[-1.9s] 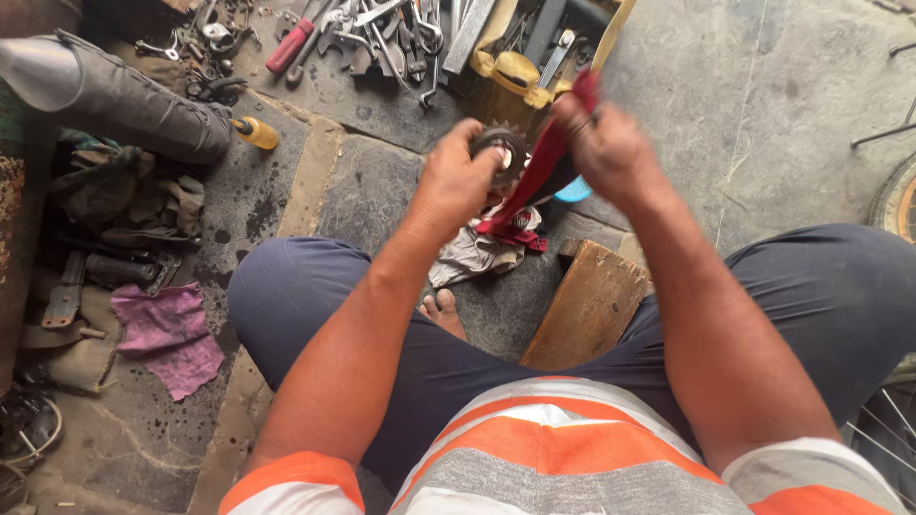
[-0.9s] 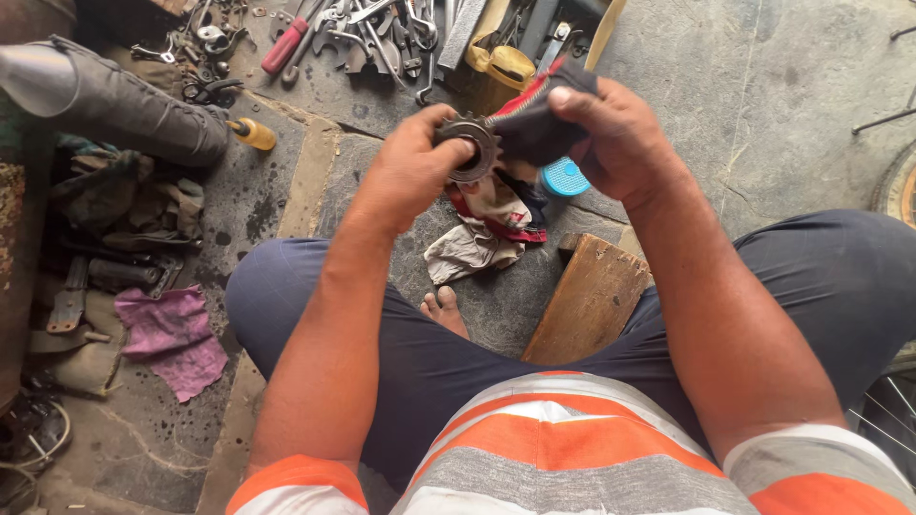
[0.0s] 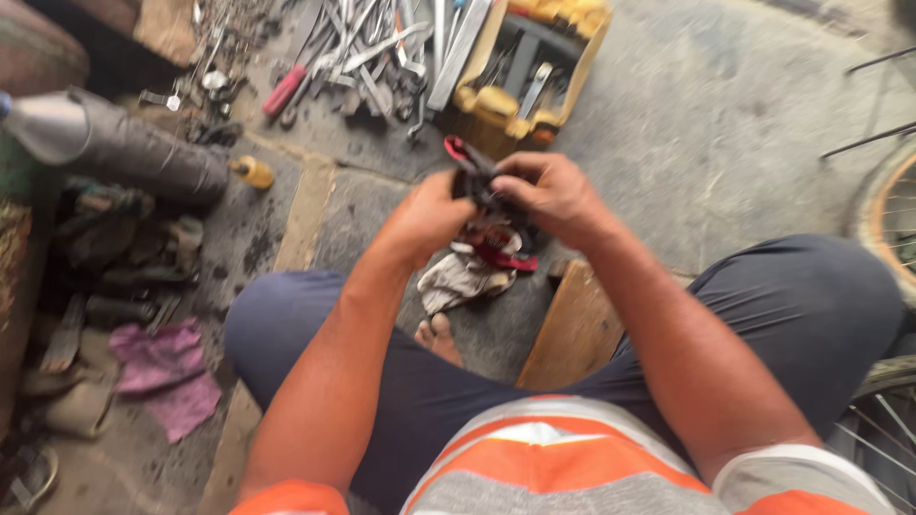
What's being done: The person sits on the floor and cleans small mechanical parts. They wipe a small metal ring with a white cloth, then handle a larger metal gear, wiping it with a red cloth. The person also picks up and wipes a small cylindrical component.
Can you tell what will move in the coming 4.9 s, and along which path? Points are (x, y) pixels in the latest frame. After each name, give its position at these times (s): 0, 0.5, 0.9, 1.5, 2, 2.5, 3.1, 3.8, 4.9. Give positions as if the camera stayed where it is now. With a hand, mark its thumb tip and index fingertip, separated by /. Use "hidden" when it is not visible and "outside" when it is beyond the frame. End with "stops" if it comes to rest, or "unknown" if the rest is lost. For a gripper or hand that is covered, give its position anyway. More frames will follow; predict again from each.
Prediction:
round toothed metal gear: (472, 190) (479, 173) (489, 185) (477, 173) (483, 182) (468, 186) (497, 172) (474, 174) (486, 203)
red, black and white cloth: (491, 215) (500, 206) (505, 219) (504, 211) (508, 218) (485, 208) (518, 221) (495, 220) (487, 263)
left hand: (479, 207)/(486, 193) (487, 184)/(487, 176) (485, 201)/(488, 188) (483, 180)/(479, 174) (485, 193)/(484, 181) (487, 199)/(495, 185) (489, 198)/(491, 149) (439, 137)/(487, 128) (479, 159)/(503, 166)
right hand: (495, 184)/(491, 182) (507, 164)/(498, 150) (496, 175)/(491, 174) (506, 178)/(496, 151) (497, 186)/(491, 174) (502, 200)/(483, 168) (504, 189)/(496, 201) (498, 203)/(486, 183) (501, 235)/(488, 229)

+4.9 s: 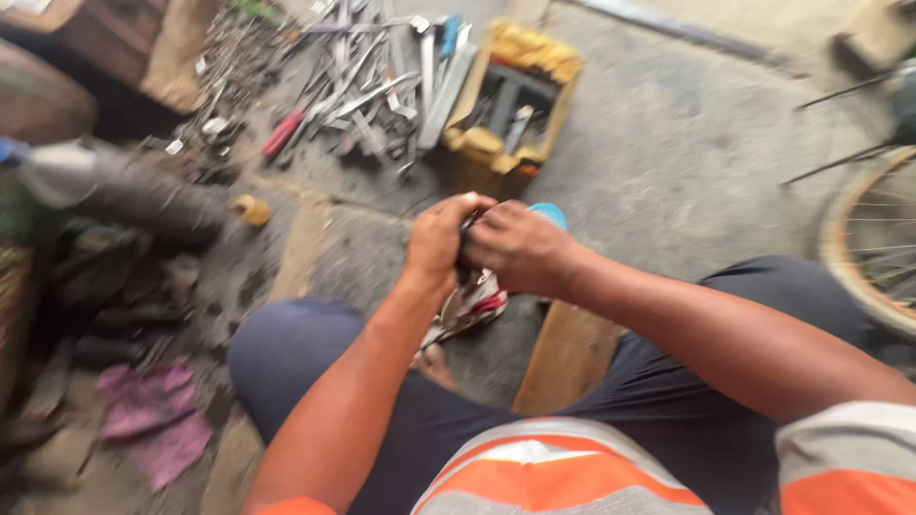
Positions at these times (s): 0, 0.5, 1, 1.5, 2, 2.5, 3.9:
left hand: (463, 189)/(485, 194) (475, 193)/(492, 200) (478, 197)/(493, 203) (485, 195)/(501, 201) (468, 191)/(484, 195) (470, 189)/(487, 194) (474, 174)/(489, 185)
right hand: (486, 259)/(474, 254) (486, 254)/(480, 243) (483, 258)/(475, 248) (488, 259)/(477, 249) (471, 248)/(464, 236) (460, 245)/(463, 238) (468, 230)/(457, 222)

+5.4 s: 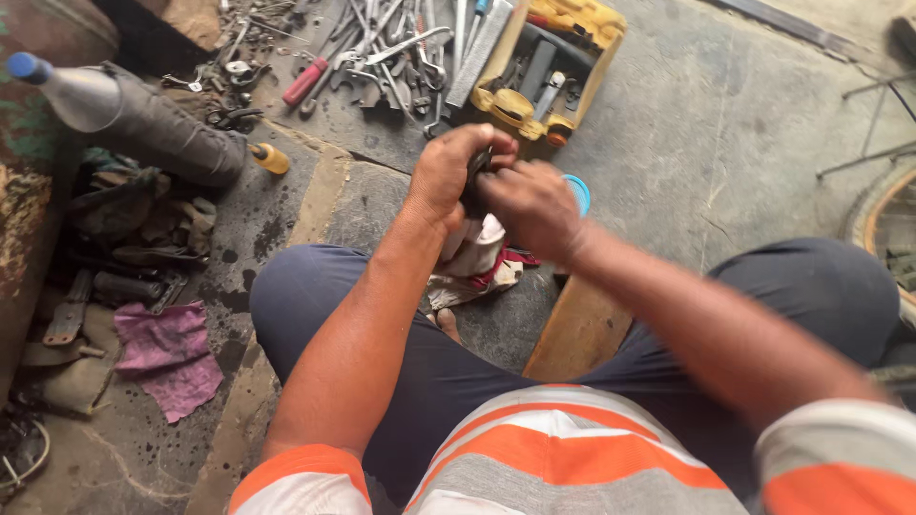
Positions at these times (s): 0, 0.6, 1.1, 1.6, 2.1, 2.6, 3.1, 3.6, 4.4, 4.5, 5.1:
round toothed metal gear: (479, 167) (480, 170) (453, 156) (502, 158) (511, 164) (524, 151) (525, 145) (514, 157) (529, 163) (534, 162) (522, 175)
left hand: (486, 129)/(504, 137) (486, 134)/(505, 144) (450, 112)/(476, 116) (468, 143)/(484, 143) (472, 126)/(506, 159) (472, 127)/(519, 161) (509, 137)/(506, 142) (470, 128)/(511, 151) (472, 137)/(535, 157) stops
right hand: (488, 196)/(483, 190) (500, 184)/(486, 182) (521, 215)/(507, 185) (529, 154)/(515, 151) (532, 153)/(519, 150) (518, 174)/(517, 146) (536, 151)/(523, 132) (529, 150)/(517, 124) (545, 147)/(522, 160) (553, 131)/(522, 157) (537, 151)/(530, 154)

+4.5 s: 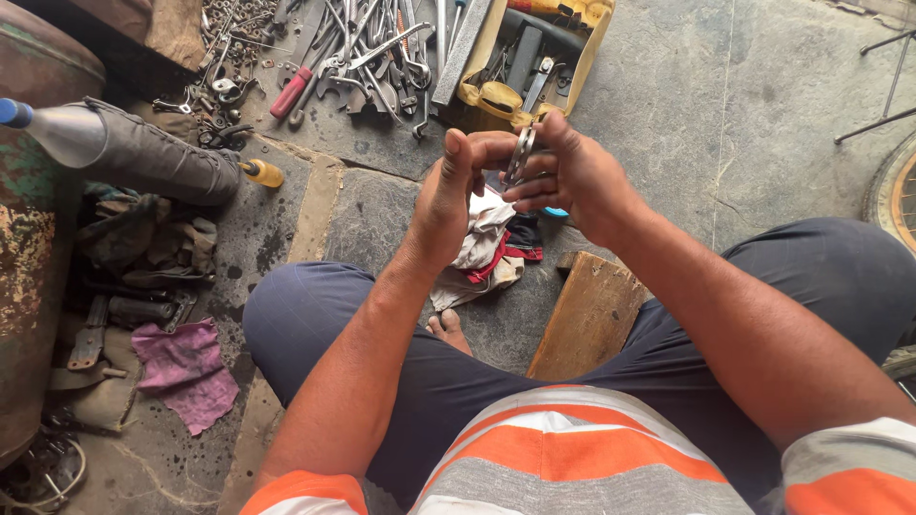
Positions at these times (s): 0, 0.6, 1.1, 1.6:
right hand: (539, 120)/(512, 149) (522, 143)/(520, 144) (510, 153)/(509, 134) (501, 174)/(514, 134)

